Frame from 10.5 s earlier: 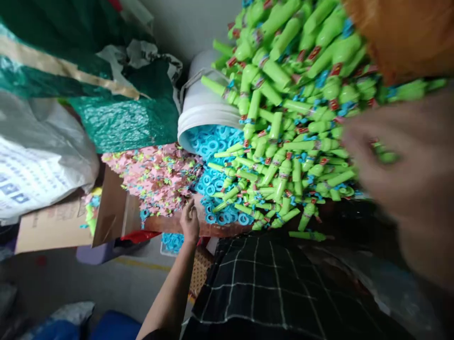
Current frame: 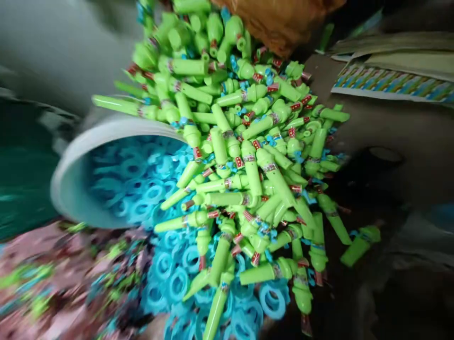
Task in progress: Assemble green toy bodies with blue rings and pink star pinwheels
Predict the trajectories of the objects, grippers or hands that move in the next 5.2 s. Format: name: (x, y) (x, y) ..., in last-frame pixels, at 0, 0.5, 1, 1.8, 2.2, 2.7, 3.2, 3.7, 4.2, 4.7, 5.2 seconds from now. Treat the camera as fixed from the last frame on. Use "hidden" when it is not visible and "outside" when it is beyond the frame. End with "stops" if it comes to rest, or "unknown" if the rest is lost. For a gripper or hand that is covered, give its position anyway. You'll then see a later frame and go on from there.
pile of green toy bodies: (245, 142) (245, 142) (245, 142) (256, 131) (255, 140) (263, 145) (265, 149) stops
green toy body: hidden hidden hidden (173, 200) (173, 200) (173, 200) (173, 200) (172, 186) hidden hidden hidden
green toy body: hidden hidden hidden hidden hidden hidden hidden (216, 213) (235, 251) (274, 326) hidden

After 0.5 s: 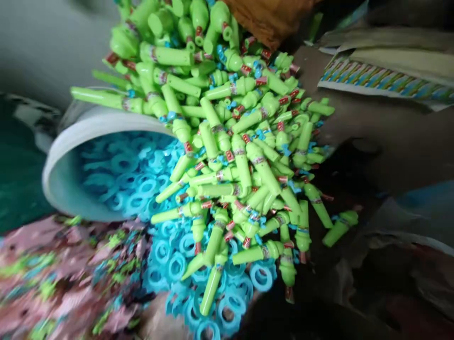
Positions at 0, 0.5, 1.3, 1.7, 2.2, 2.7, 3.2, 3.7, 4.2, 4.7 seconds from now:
pile of green toy bodies: (231, 137) (231, 137) (246, 125) (245, 133) (250, 139) (253, 143) stops
green toy body: hidden hidden (165, 194) (165, 194) (165, 194) (165, 194) (163, 182) hidden hidden hidden
green toy body: hidden hidden hidden hidden hidden hidden (208, 204) (225, 237) (255, 293) hidden

